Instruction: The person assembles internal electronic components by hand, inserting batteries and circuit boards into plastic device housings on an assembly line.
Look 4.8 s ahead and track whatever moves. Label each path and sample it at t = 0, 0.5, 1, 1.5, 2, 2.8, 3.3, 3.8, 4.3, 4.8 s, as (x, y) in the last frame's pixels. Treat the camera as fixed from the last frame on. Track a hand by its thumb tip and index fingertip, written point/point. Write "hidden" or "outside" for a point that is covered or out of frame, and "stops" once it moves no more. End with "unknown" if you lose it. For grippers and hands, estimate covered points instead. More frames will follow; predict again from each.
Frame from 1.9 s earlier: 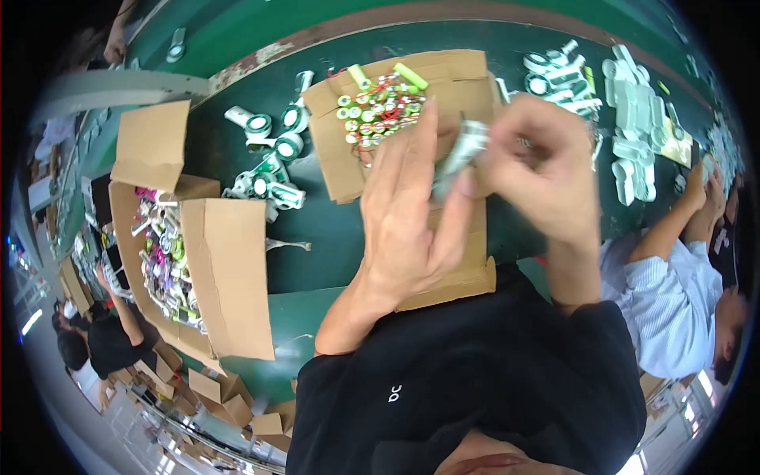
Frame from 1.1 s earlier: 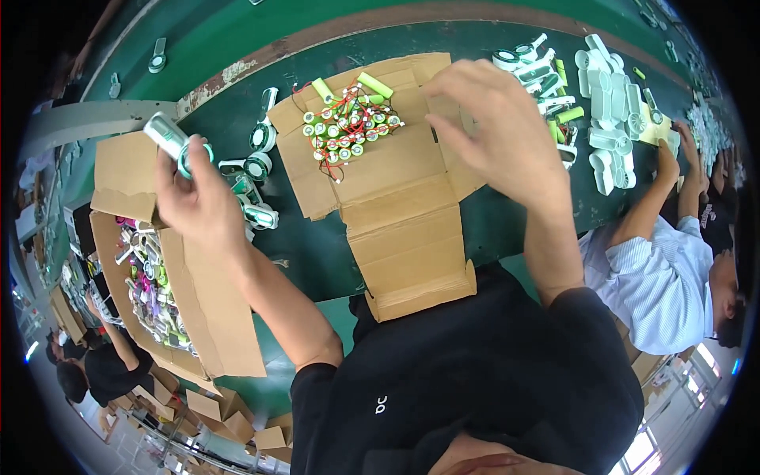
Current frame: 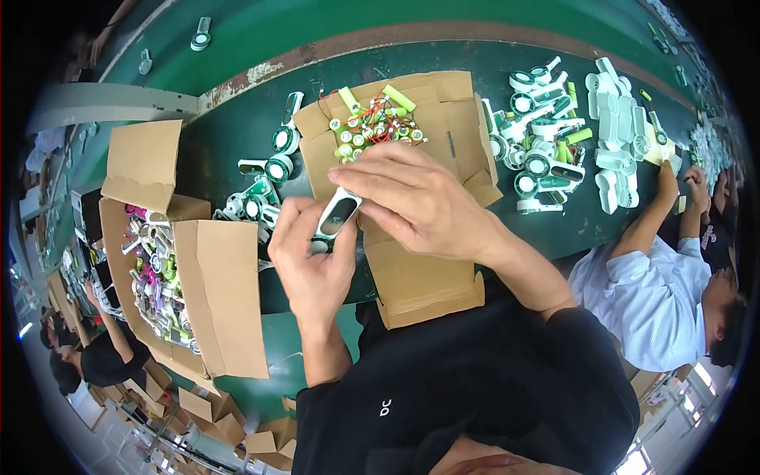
white and green fan housing: (336, 217) (310, 189) (316, 207) (368, 185) (371, 195) (379, 192) (443, 196) hidden hidden hidden
green battery with wires: hidden (394, 196) (413, 200) (450, 192) (444, 187) (447, 183) hidden hidden hidden hidden
white and green fan housing: (145, 62) (145, 62) (145, 62) (145, 62) (145, 62) (145, 62) (145, 62) (145, 62) (217, 1) outside
white and green fan housing: (201, 34) (201, 34) (201, 34) (201, 34) (201, 34) (201, 34) (201, 34) (201, 34) (201, 34) outside
left hand: (348, 216)/(336, 206) (346, 188)/(338, 177) (333, 188)/(325, 174) (372, 189)/(379, 169) (378, 187)/(375, 170) (382, 187)/(378, 167) (450, 209)/(440, 159) (356, 65)/(335, 40) (237, 2)/outside outside
right hand: (367, 212)/(342, 176) (392, 181)/(388, 179) (411, 189)/(414, 185) (395, 198)/(403, 191) (398, 195)/(409, 185) (395, 186)/(404, 182) (468, 194)/(473, 189) (611, 130)/(617, 105) outside outside

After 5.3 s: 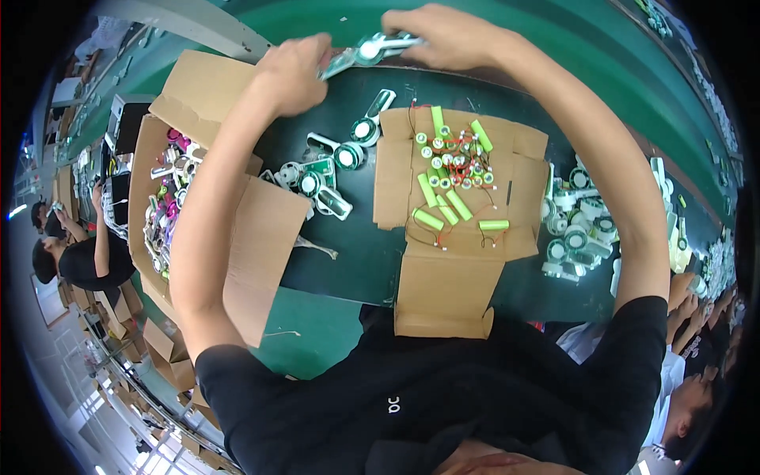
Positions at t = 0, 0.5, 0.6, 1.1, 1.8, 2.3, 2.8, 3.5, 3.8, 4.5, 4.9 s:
white and green fan housing: (336, 64) (292, 143) stops
white and green fan housing: (401, 43) (407, 193) (432, 233) (404, 240) (439, 262) (416, 251) (418, 243) (439, 234) (451, 220) (444, 227) (453, 208)
green battery with wires: (494, 224) (494, 224) (494, 224) (494, 224) (484, 223) (490, 230) (490, 230) (497, 222) (491, 226) (504, 224) (511, 222)
left hand: (314, 78)/(318, 58) (357, 233)/(349, 195) (402, 262)/(380, 205) (391, 238)/(396, 229) (421, 271)/(442, 254) (426, 266)/(422, 240) (415, 241)/(389, 213) (411, 217)/(415, 205) (441, 225)/(439, 190) (476, 227)/(458, 217) (463, 220)/(452, 186)
right hand: (403, 47)/(396, 35) (408, 160)/(401, 144) (436, 217)/(430, 198) (525, 263)/(525, 249) (502, 247)/(502, 238) (505, 243)/(494, 219) (510, 241)/(520, 225) (514, 230)/(514, 217) (508, 232)/(518, 214) (479, 235)/(486, 232) (490, 221)/(492, 213)

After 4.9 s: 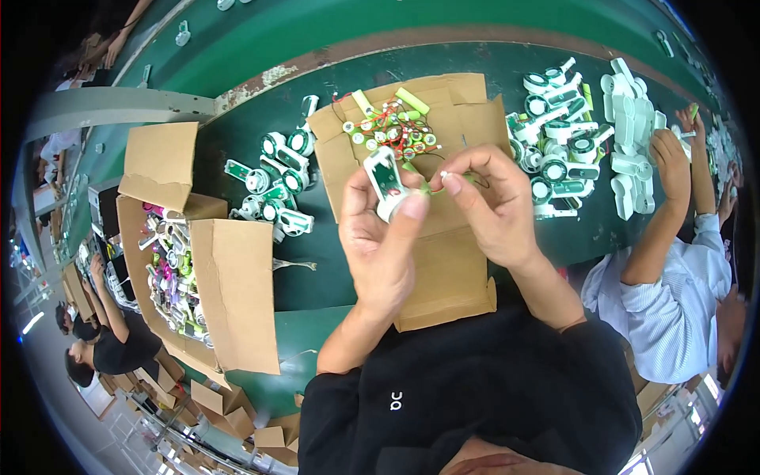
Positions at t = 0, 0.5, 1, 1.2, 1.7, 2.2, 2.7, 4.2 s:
white and green fan housing: (386, 183) (408, 198) (407, 206) (409, 210) (412, 212) (414, 209) (430, 201) hidden
green battery with wires: (470, 178) (476, 200) (476, 207) (478, 208) (479, 203) (469, 197) (472, 208) hidden
pile of fan housings with batteries: (556, 139) (556, 139) (556, 139) (556, 139) (556, 139) (556, 139) (556, 139) (543, 51)
left hand: (408, 192)/(389, 162) (414, 200)/(410, 183) (419, 202)/(404, 183) (420, 204)/(405, 187) (425, 203)/(411, 192) (423, 202)/(412, 189) (425, 212)/(411, 182) (417, 195)/(402, 169)
right hand: (444, 184)/(444, 175) (435, 193)/(441, 188) (431, 206)/(445, 196) (432, 208)/(448, 200) (433, 203)/(442, 195) (431, 198)/(438, 192) (456, 208)/(462, 202) (513, 92)/(574, 53)

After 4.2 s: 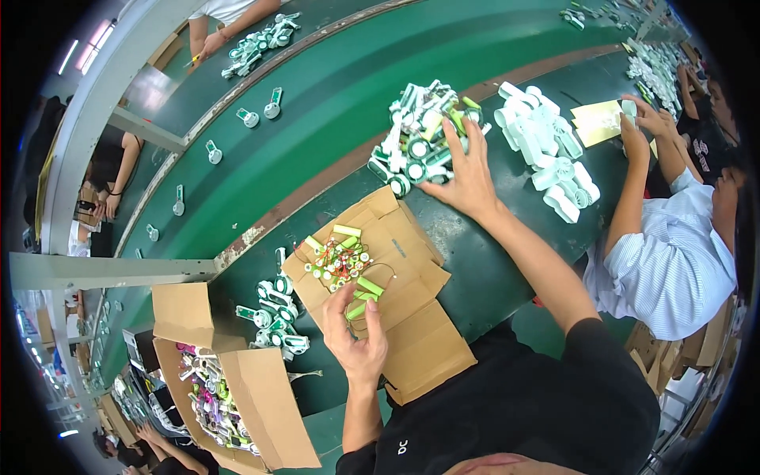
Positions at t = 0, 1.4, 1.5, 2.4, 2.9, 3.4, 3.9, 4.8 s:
pile of fan housings with batteries: (425, 134) (435, 53) stops
white and green fan housing with battery: hidden (344, 94) (358, 72) (399, 49) (399, 49) (399, 49) (399, 49) hidden
white and green fan housing: (179, 201) (179, 201) (179, 201) (166, 213) (223, 146) (220, 169) (239, 315) hidden
white and green fan housing: (213, 152) (213, 152) (213, 152) (213, 152) (181, 149) hidden hidden hidden
white and green fan housing: (247, 118) (247, 118) (247, 118) (247, 118) (180, 142) (201, 158) (225, 277) hidden
white and green fan housing: (273, 104) (273, 104) (273, 104) (267, 98) (229, 126) (290, 146) (289, 183) (306, 162)
left hand: (368, 301)/(348, 287) (333, 312)/(311, 299) (320, 310)/(300, 299) (175, 181)/(170, 204) (245, 151)/(234, 150) (229, 172)/(218, 167) (254, 335)/(242, 319) (282, 314)/(266, 313)
right hand: (422, 181)/(447, 120) (358, 118)/(347, 108) (360, 102)/(353, 88) (286, 90)/(307, 66) (248, 150)/(248, 130) (274, 149)/(270, 131) (265, 265)/(254, 253) (324, 160)/(318, 155)

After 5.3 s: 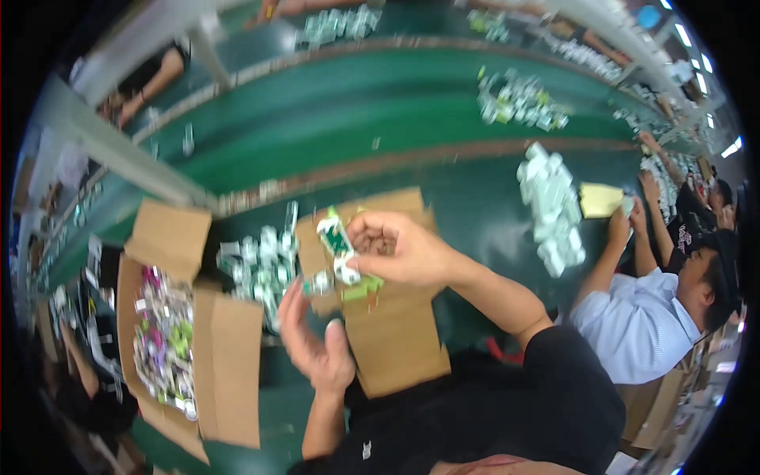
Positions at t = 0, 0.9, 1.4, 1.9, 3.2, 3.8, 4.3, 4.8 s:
white and green fan housing: (338, 247) (304, 309) (359, 309) (337, 300) (366, 283) (369, 287) (370, 292) (370, 296)
green battery with wires: (357, 295) (357, 295) (377, 295) (398, 295) (430, 283) (414, 282) stops
left hand: (331, 319)/(303, 290) (293, 306)/(303, 293) (374, 312)/(356, 284) (372, 299)/(354, 284) (359, 283)/(375, 274) (375, 289)/(370, 267) stops
right hand: (352, 257)/(348, 242) (421, 283)/(416, 266) (420, 293)/(421, 279) (383, 307)/(380, 297) (399, 277)/(400, 276) (382, 281)/(384, 281) stops

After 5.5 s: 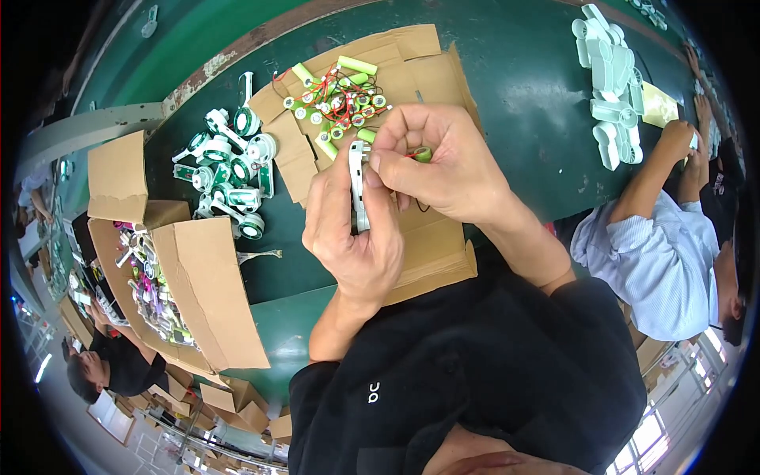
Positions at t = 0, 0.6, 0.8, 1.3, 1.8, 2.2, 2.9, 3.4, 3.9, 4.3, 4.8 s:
white and green fan housing: (360, 183) (363, 178) (374, 165) (501, 17) (508, 56) stops
green battery with wires: (422, 154) (420, 147) (432, 143) (540, 47) (537, 62) (533, 80) stops
green battery with wires: (371, 162) (371, 162) (371, 162) (371, 162) hidden hidden hidden (400, 158) (399, 161) stops
white and green fan housing: (246, 108) (246, 108) (246, 108) (246, 108) (246, 108) (246, 108) (246, 108) (249, 89) (273, 155) (321, 167) (331, 171)
left hand: (368, 171)/(350, 139) (373, 164)/(360, 139) (380, 172)/(341, 131) (370, 183)/(365, 167) (408, 149)/(401, 136) (401, 163)/(394, 154) (371, 162)/(355, 160) (251, 89)/(238, 91) (246, 141)/(262, 117) (333, 156)/(323, 128) (339, 159)/(330, 128)
right hand: (375, 162)/(378, 163) (374, 153)/(378, 156) (389, 138)/(391, 138) (523, 6)/(517, 10) (522, 90)/(527, 76) (414, 176)/(404, 138) (401, 167)/(402, 162) (409, 140)/(407, 136) (390, 161)/(395, 155) (352, 162)/(366, 157) (357, 164)/(366, 161)

